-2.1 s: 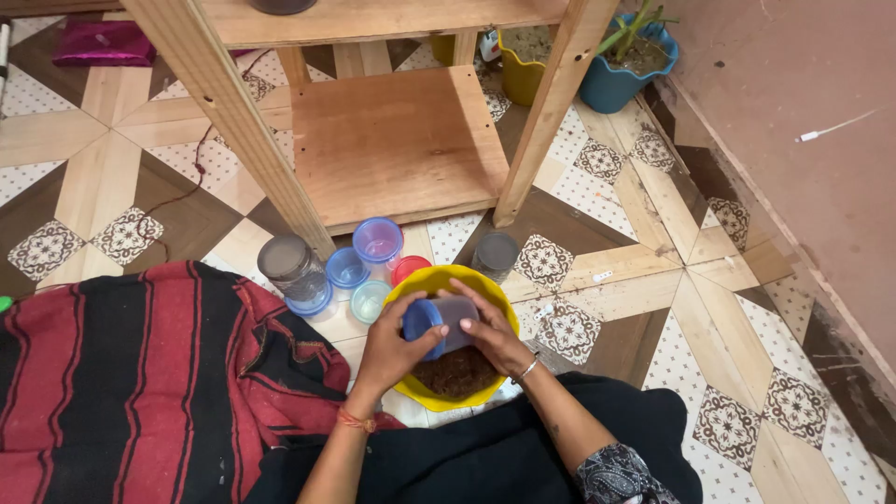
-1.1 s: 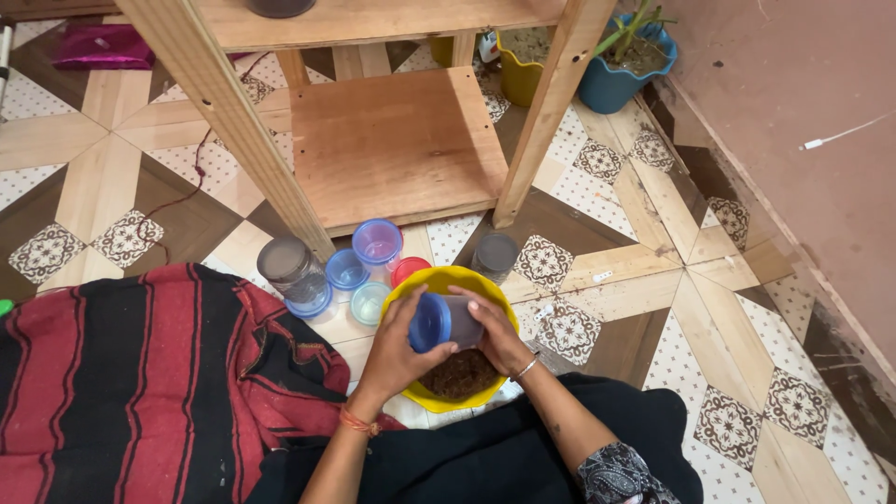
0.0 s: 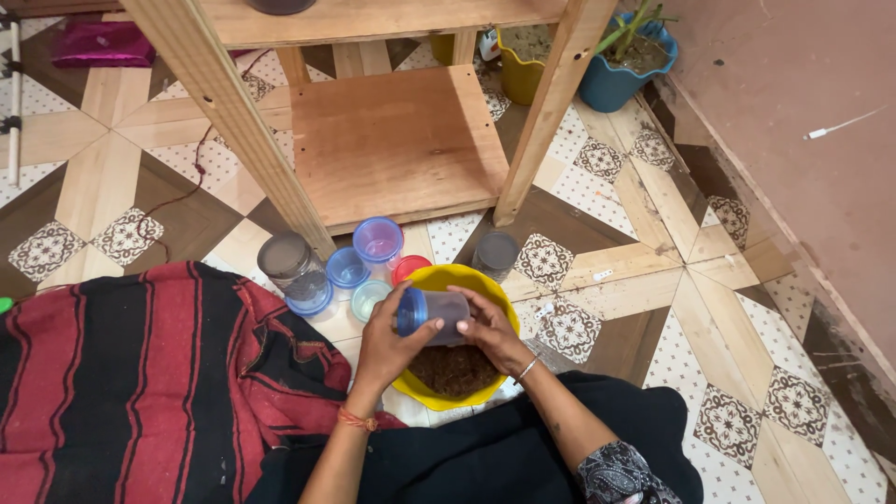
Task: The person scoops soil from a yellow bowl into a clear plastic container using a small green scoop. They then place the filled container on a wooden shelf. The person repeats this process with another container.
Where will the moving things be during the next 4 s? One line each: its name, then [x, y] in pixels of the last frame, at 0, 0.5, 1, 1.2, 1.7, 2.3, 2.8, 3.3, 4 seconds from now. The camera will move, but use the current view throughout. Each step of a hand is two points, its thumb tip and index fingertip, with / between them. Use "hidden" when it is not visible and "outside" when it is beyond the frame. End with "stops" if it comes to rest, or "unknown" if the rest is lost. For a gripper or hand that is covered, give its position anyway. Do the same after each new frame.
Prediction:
right hand: [460, 324]/[450, 291] [462, 329]/[450, 291] [464, 312]/[446, 298] [458, 326]/[447, 292] [461, 327]/[450, 290] [460, 332]/[447, 296] [466, 313]/[445, 299] [471, 306]/[446, 304] [472, 302]/[447, 303]

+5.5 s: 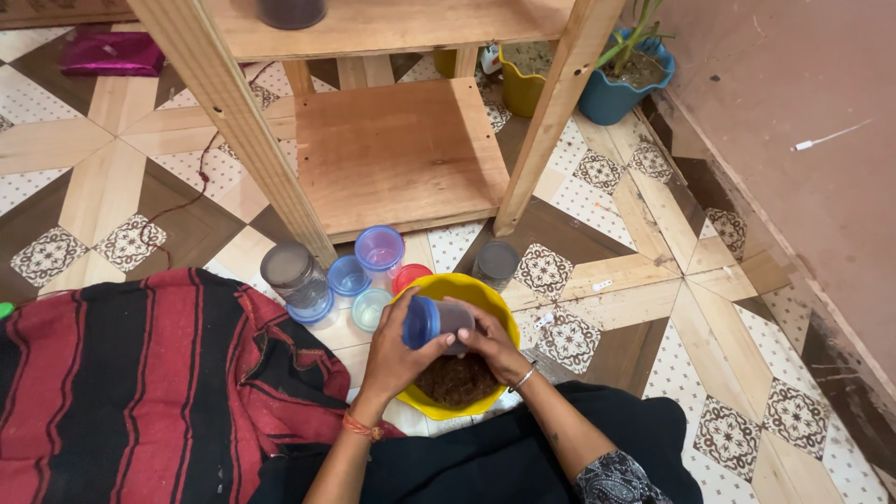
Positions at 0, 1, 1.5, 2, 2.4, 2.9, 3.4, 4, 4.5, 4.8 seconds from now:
clear container with blue lid: [438, 325] [436, 324] [435, 324] [435, 323] [436, 318] [436, 322] [436, 322] [444, 283] [451, 67] [432, 6]
left hand: [450, 338]/[415, 285] [448, 339]/[413, 285] [449, 340]/[414, 285] [448, 340]/[416, 287] [449, 336]/[420, 290] [450, 336]/[418, 290] [449, 338]/[421, 287] [439, 328]/[411, 285] [433, 330]/[421, 297] [439, 335]/[428, 300]
right hand: [460, 331]/[448, 303] [454, 339]/[448, 301] [457, 339]/[449, 300] [446, 357]/[449, 299] [444, 359]/[443, 306] [439, 366]/[442, 304] [444, 363]/[442, 312] [442, 324]/[461, 266] [422, 123]/[475, 68] [404, 40]/outside

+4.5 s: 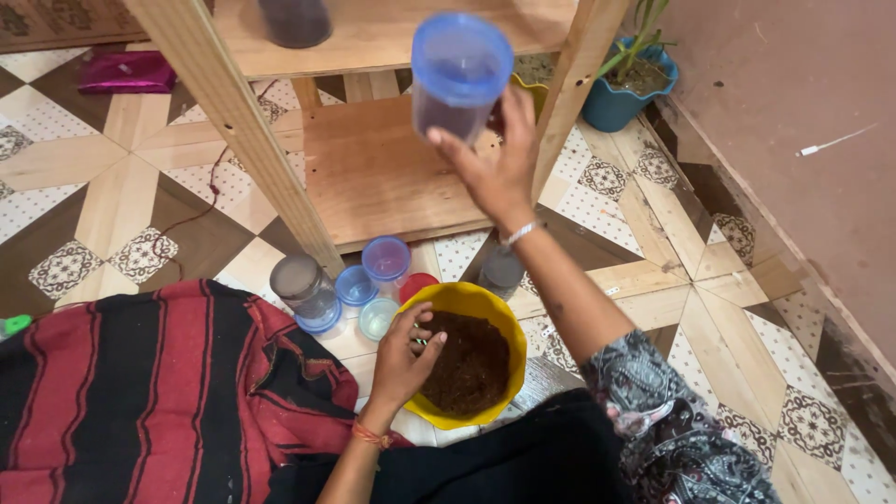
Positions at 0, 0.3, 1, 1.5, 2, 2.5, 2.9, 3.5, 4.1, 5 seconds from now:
clear container with blue lid: [458, 81] [438, 24] [389, 23] [369, 17] [373, 28] stops
clear textured jar: [500, 276] [500, 276] [500, 276] [500, 276] [500, 276] [500, 276] [498, 276] [498, 283] [514, 280] [485, 361]
dark grey jar lid: [504, 267] [504, 267] [504, 267] [504, 267] [504, 267] [504, 267] [501, 268] [498, 276] [515, 267] [452, 337]
left hand: [442, 337]/[430, 304] [448, 342]/[437, 307] [452, 347]/[441, 309] [451, 348]/[440, 311] [443, 347]/[435, 314] [434, 346]/[432, 323] [434, 349]/[431, 325] [431, 345]/[427, 319] [432, 344]/[427, 319] [454, 346]/[455, 309]
right hand: [430, 134]/[481, 81] [412, 57]/outside [395, 79]/[411, 32] [370, 115]/[391, 36] [403, 178]/[403, 107] [502, 304]/[500, 284] [506, 292]/[516, 255] [503, 302]/[516, 266] [507, 291]/[536, 259] [490, 311]/[471, 322]

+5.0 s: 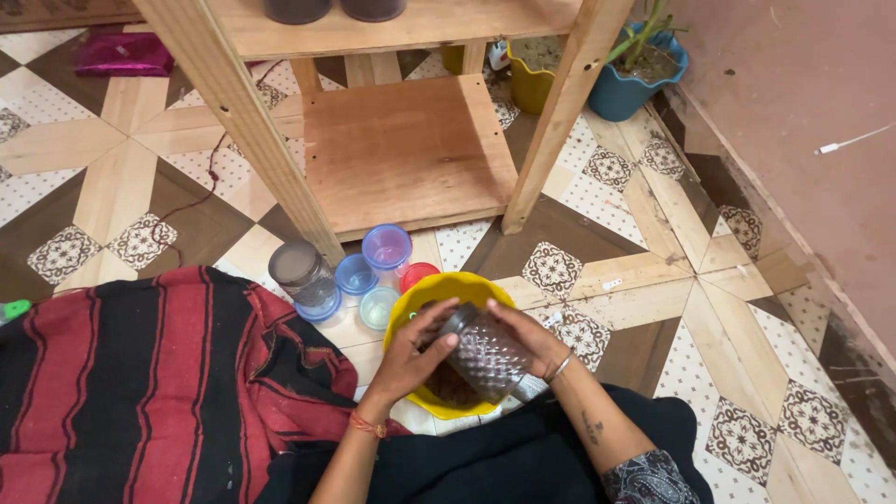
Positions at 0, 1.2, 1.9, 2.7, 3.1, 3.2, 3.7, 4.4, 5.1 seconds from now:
clear textured jar: [487, 354] [478, 323] [479, 323] [480, 348] [474, 363] [475, 352] [510, 294] [501, 297] [500, 298]
dark grey jar lid: [454, 330] [444, 336] [446, 330] [441, 317] [442, 322] [449, 316] [501, 263] stops
small green scoop: hidden hidden hidden hidden hidden hidden hidden [449, 337] [432, 313]
left hand: [455, 340]/[457, 303] [473, 359]/[451, 296] [475, 359]/[449, 295] [427, 317]/[446, 300] [416, 310]/[436, 302] [423, 313]/[437, 299] [431, 347]/[438, 325] [433, 343]/[434, 337] [429, 338]/[430, 318]
right hand: [492, 305]/[473, 316] [500, 300]/[476, 296] [498, 299]/[481, 295] [511, 310]/[466, 311] [504, 323]/[457, 319] [505, 314]/[459, 310] [555, 286]/[515, 270] [541, 290]/[514, 270] [539, 290]/[514, 269]

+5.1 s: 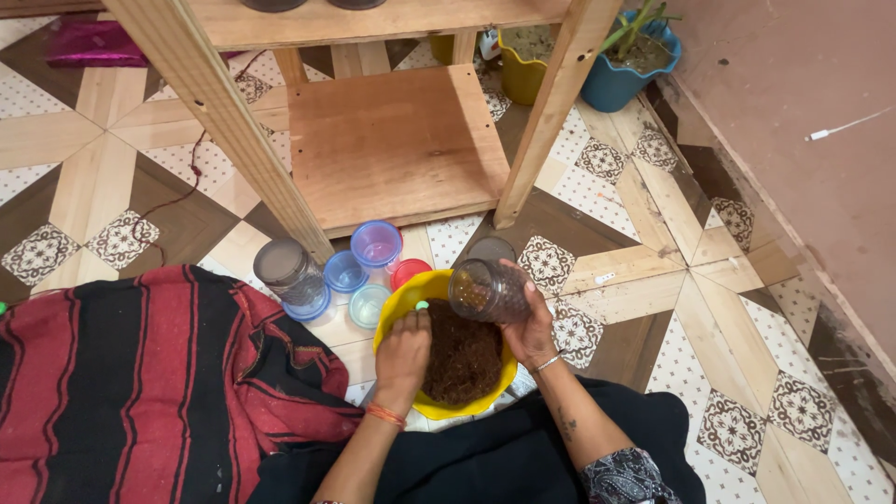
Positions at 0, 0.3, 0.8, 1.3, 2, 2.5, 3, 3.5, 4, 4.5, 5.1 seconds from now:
clear textured jar: [489, 291] [488, 292] [488, 291] [486, 295] [488, 296] [483, 294] [468, 308] [474, 299] stops
dark grey jar lid: [490, 258] [491, 258] [490, 257] [487, 260] [491, 259] [493, 259] [464, 275] [470, 268] stops
small green scoop: [421, 307] [436, 323] [442, 328] [435, 340] [442, 341] [405, 308] [457, 305] [423, 307] [432, 346] [438, 353] [450, 353]
left hand: [419, 332]/[419, 312] [415, 347]/[434, 325] [421, 347]/[442, 328] [419, 346]/[432, 331] [429, 337]/[442, 333] [388, 309]/[400, 302] [430, 334]/[448, 313] [405, 320]/[414, 307] [414, 355]/[431, 342] [427, 360]/[437, 345] [437, 353]/[452, 347]
right hand: [529, 282]/[503, 262] [528, 283]/[503, 262] [528, 284]/[502, 261] [524, 285]/[499, 263] [529, 286]/[502, 263] [518, 290]/[504, 265] [502, 293]/[475, 278] [515, 285]/[487, 277] stops

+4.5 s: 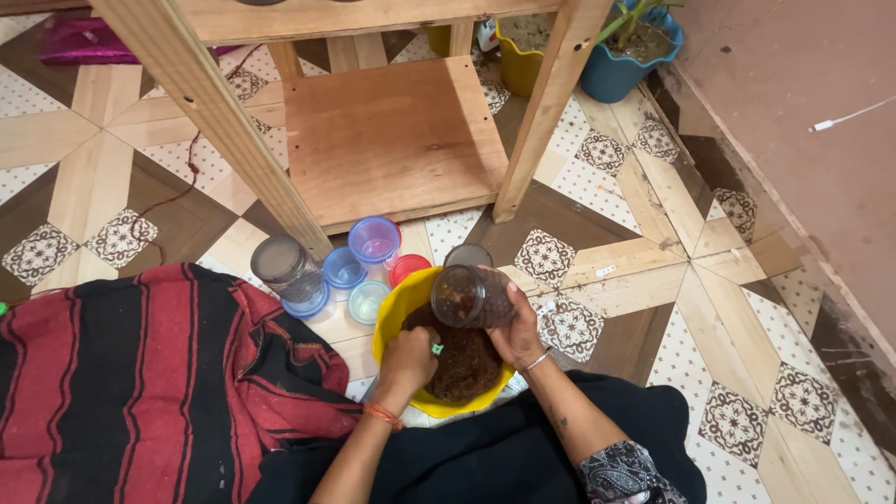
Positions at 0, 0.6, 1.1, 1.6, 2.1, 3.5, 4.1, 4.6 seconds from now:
small green scoop: [437, 349] [449, 349] [422, 332] [394, 304] [420, 288] [481, 372] [480, 340] [473, 349]
left hand: [426, 356]/[435, 341] [436, 348]/[451, 342] [403, 337]/[420, 325] [377, 296]/[391, 294] [387, 312]/[402, 289] [463, 380]/[475, 376] [457, 365]/[472, 353] [442, 355]/[463, 348]

